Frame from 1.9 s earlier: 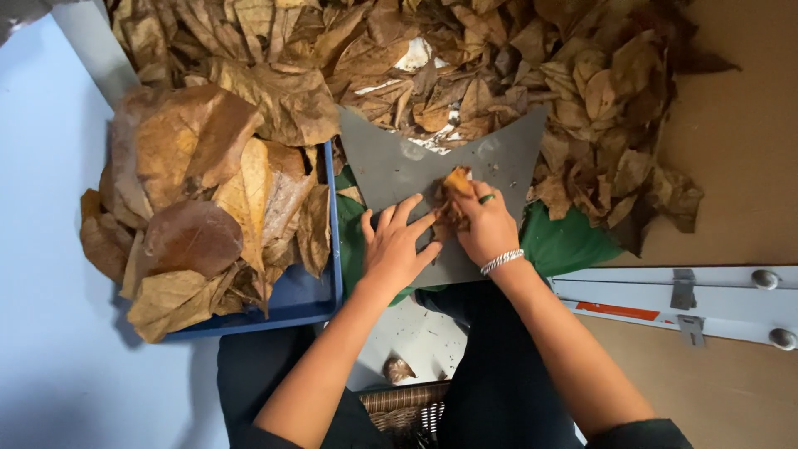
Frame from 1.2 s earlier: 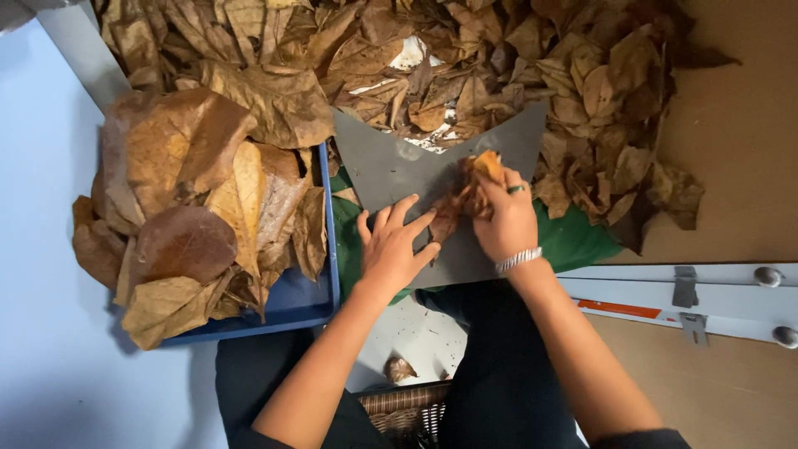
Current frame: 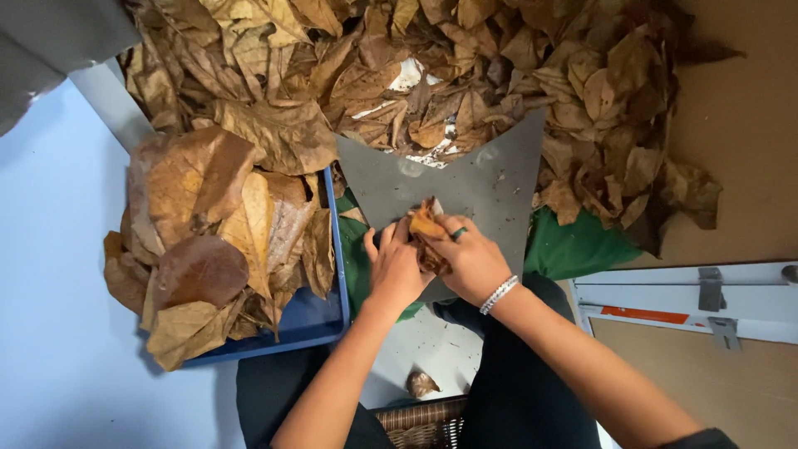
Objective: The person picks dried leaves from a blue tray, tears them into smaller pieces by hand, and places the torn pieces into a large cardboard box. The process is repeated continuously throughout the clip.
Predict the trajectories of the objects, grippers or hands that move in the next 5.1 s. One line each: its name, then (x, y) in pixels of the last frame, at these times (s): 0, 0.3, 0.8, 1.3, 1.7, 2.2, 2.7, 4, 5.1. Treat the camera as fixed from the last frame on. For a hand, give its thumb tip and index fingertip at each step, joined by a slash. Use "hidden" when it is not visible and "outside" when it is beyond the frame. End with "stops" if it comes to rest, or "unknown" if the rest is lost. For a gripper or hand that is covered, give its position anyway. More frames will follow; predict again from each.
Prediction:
crumpled orange-brown rag: (428, 232) (458, 195) (504, 210) (515, 209) (427, 221) (417, 213) (411, 201) (389, 218) (394, 206)
small tan oval leaf: (444, 239) (443, 241) (446, 214) (439, 199) (399, 232) (400, 241) (397, 233) hidden (386, 233)
left hand: (440, 257)/(424, 235) (441, 257)/(434, 228) (445, 263)/(440, 248) (404, 216)/(410, 210) (415, 240)/(396, 233) (394, 244)/(387, 246) (390, 242)/(387, 241) (391, 239)/(382, 239) (395, 236)/(381, 238)
right hand: (444, 265)/(433, 246) (471, 230)/(461, 216) (494, 222)/(507, 195) (506, 214)/(523, 195) (439, 233)/(436, 213) (420, 247)/(407, 232) (403, 228)/(408, 207) (380, 232)/(385, 218) (400, 218)/(393, 214)

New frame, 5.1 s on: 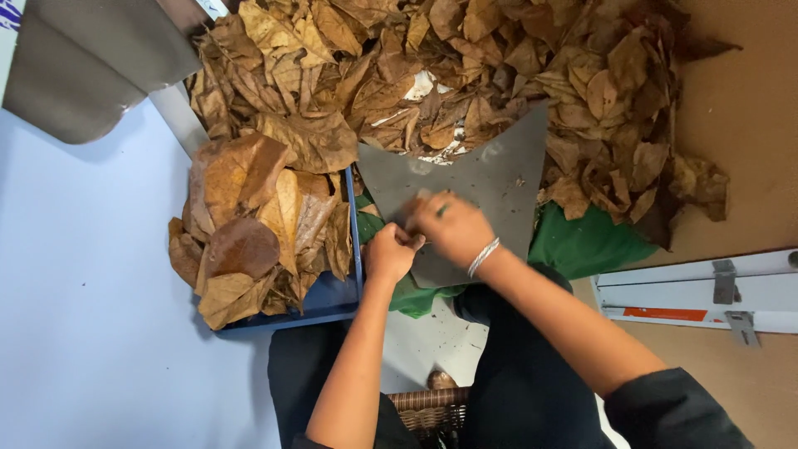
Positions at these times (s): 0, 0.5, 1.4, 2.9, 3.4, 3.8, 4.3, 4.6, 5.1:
crumpled orange-brown rag: (420, 208) (432, 201) (429, 200) (481, 184) (471, 188) (464, 190) stops
small tan oval leaf: (413, 234) (429, 231) (428, 230) (440, 215) (325, 160) (222, 191) hidden hidden hidden
large wrinkled brown leaf: (312, 141) (312, 141) (312, 141) (312, 141) (312, 141) (312, 141) (312, 141) (315, 130) (256, 79)
left hand: (421, 237)/(408, 239) (419, 239)/(408, 242) (423, 237)/(409, 242) (425, 235)/(411, 242) (322, 175)/(320, 191) (205, 206)/(190, 213) (339, 168)/(330, 159) (359, 171)/(347, 144) (316, 112)/(318, 120)
right hand: (426, 219)/(419, 216) (433, 204)/(430, 203) (432, 213)/(425, 207) (480, 200)/(473, 182) (471, 197)/(466, 185) (465, 201)/(459, 188) stops

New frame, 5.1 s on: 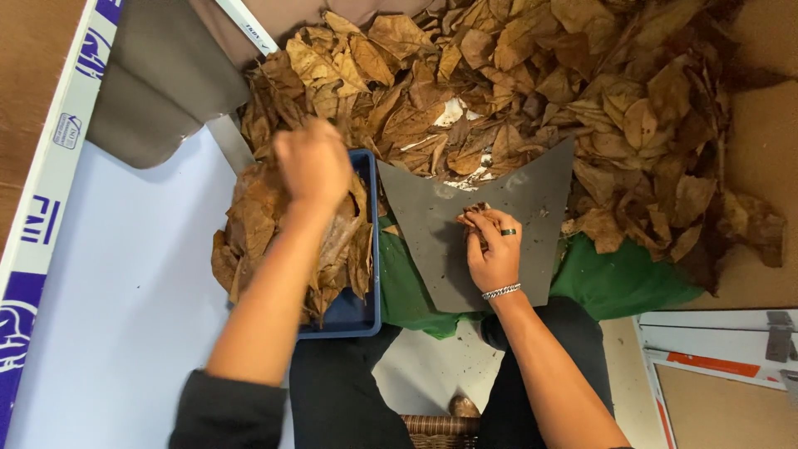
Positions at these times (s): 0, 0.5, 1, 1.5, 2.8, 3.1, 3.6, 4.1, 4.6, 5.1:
crumpled orange-brown rag: (475, 218) (472, 220) (471, 220) (471, 221) (455, 216) (454, 212) (453, 211) (461, 206) (504, 198) (487, 205)
large wrinkled brown leaf: (282, 110) (211, 164) (226, 225) (225, 215) stops
small reddish-brown leaf: hidden hidden hidden hidden (415, 89) (415, 89) (416, 88) (428, 74) (463, 239) (459, 238)
left hand: (334, 138)/(336, 146) (142, 181)/(146, 182) (210, 270)/(219, 273) (251, 285)/(260, 315) (417, 116)/(395, 114) (420, 107)/(398, 114) (424, 104)/(406, 117) (413, 89)/(408, 88) (443, 229)/(440, 234) (444, 233)/(434, 231)
right hand: (478, 230)/(471, 215) (473, 231)/(466, 218) (472, 234)/(466, 219) (473, 234)/(465, 221) (455, 224)/(450, 211) (456, 222)/(449, 210) (452, 220)/(447, 208) (464, 216)/(457, 202) (503, 209)/(491, 201) (484, 219)/(474, 208)

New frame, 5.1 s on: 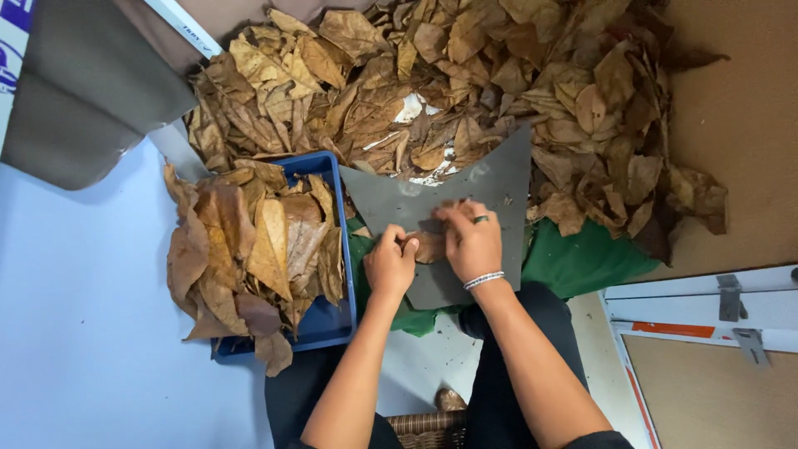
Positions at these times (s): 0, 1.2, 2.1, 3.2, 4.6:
crumpled orange-brown rag: (454, 212) (422, 215) (422, 228) (417, 234) (409, 237)
small reddish-brown leaf: (429, 247) (414, 240) (408, 242) (401, 246) (399, 247)
left hand: (414, 242)/(403, 241) (407, 245)/(409, 236) (406, 249)/(409, 234) (400, 253)/(403, 239) (400, 247)/(402, 247)
right hand: (452, 226)/(441, 216) (428, 237)/(418, 208) (419, 252)/(415, 233) (414, 262)/(412, 249) (410, 258)/(404, 244)

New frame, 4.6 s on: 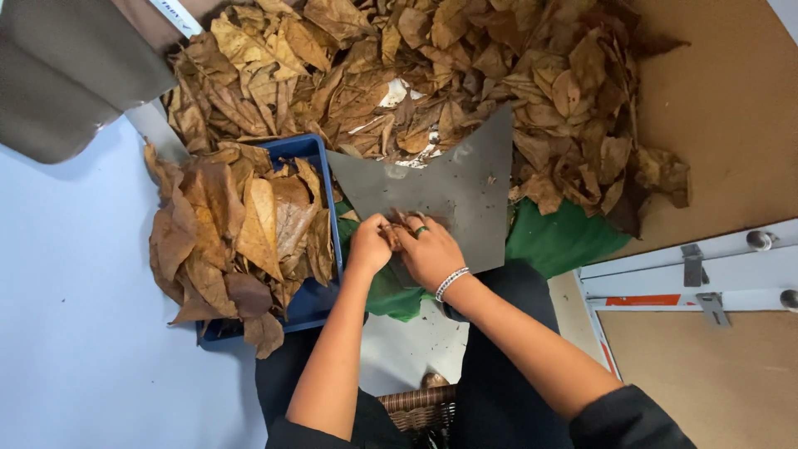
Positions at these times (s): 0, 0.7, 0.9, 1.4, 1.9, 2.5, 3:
crumpled orange-brown rag: (403, 226) (396, 221) (410, 207) (405, 209) (407, 219) (435, 214) (406, 222)
small reddish-brown leaf: (391, 237) (388, 234) (402, 227) (400, 228) (400, 234) (410, 226) (398, 235)
right hand: (405, 247)/(398, 233) (403, 239)/(395, 227) (418, 224)/(412, 213) (415, 226)/(407, 218) (414, 238)/(409, 229) (442, 233)/(434, 226) (411, 247)/(405, 231)

